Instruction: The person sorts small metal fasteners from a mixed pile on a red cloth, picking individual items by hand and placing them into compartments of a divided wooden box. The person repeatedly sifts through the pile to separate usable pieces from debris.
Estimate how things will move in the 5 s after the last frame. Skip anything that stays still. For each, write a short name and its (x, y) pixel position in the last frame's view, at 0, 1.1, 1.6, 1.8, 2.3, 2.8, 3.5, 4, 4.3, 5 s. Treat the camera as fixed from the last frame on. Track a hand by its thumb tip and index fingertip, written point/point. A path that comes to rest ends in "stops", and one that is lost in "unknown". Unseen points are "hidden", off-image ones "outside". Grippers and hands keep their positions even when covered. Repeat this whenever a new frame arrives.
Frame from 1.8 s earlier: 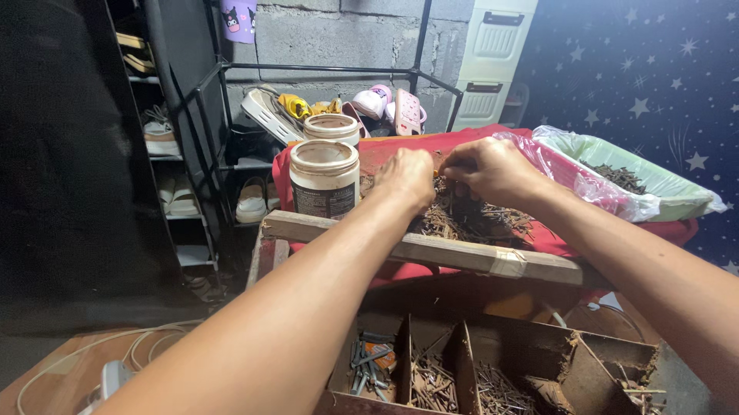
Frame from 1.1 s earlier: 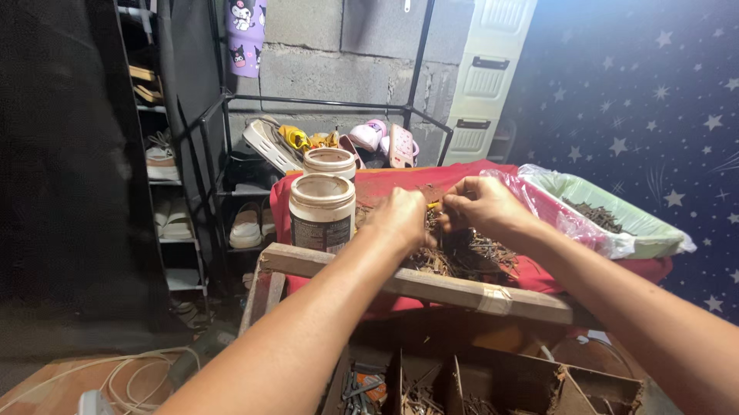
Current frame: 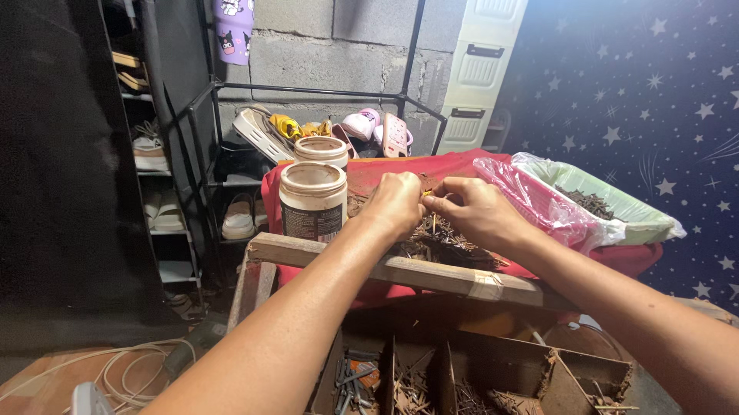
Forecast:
handful of small rusty fasteners: hidden (446, 218) (449, 216) (449, 216) (452, 215) (453, 214) (455, 216) (457, 216) stops
left hand: (425, 211)/(413, 204) (427, 213)/(425, 201) (392, 226)/(395, 211) (393, 224)/(396, 211) (426, 200)/(431, 189) (422, 211)/(425, 203) (422, 231)/(420, 222) (427, 214)/(431, 206) (386, 218)/(390, 208) (392, 219)/(399, 210)
right hand: (428, 201)/(436, 209) (439, 198)/(434, 213) (446, 196)/(438, 206) (446, 196)/(439, 204) (455, 185)/(432, 202) (465, 177)/(437, 202) (472, 172)/(442, 202) (454, 188)/(443, 204) (450, 198)/(444, 203) (452, 197)/(445, 204)

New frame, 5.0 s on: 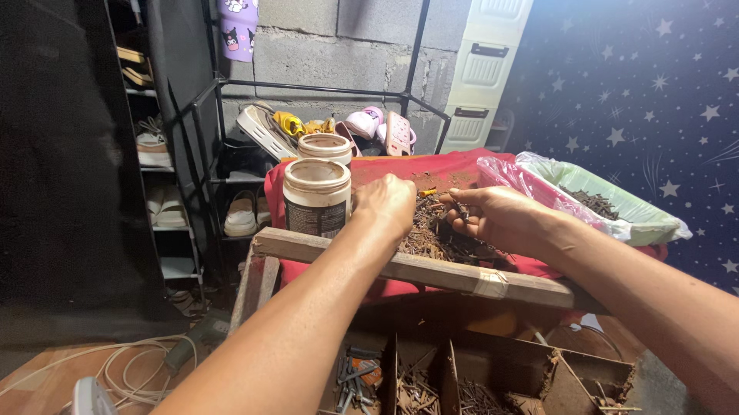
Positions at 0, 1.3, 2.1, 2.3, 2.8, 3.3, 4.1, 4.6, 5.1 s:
handful of small rusty fasteners: (463, 212) (464, 211) (470, 214) (470, 214) (468, 215) (471, 216) stops
left hand: (393, 216)/(400, 207) (423, 241)/(429, 231) (395, 226)/(405, 216) (398, 235)/(404, 221) (394, 192)/(399, 192) (375, 142)/(374, 143) (384, 206)/(391, 201) (378, 222)/(385, 218) (400, 210)/(405, 211)
right hand: (453, 194)/(446, 201) (459, 192)/(451, 198) (455, 196)/(451, 206) (456, 196)/(452, 205) (453, 195)/(449, 204) (454, 195)/(451, 204) (454, 197)/(451, 206) (470, 195)/(466, 199) (461, 197)/(458, 211)

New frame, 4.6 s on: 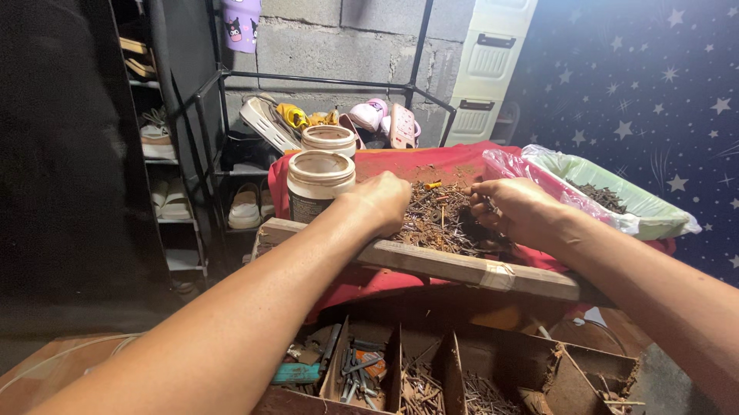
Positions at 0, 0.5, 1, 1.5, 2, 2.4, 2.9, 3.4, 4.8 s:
left hand: (384, 215)/(391, 211) (406, 203)/(411, 204) (392, 223)/(381, 220) (415, 242)/(423, 227) (413, 220)/(419, 212) (394, 231)/(380, 225) (412, 225)/(416, 225) (456, 256)/(489, 260) (509, 255)/(510, 238)
right hand: (477, 188)/(473, 193) (468, 191)/(464, 204) (467, 191)/(464, 201) (468, 189)/(464, 199) (466, 191)/(460, 202) (467, 189)/(464, 198) (467, 191)/(462, 201) (477, 185)/(469, 192) (505, 176)/(494, 180)

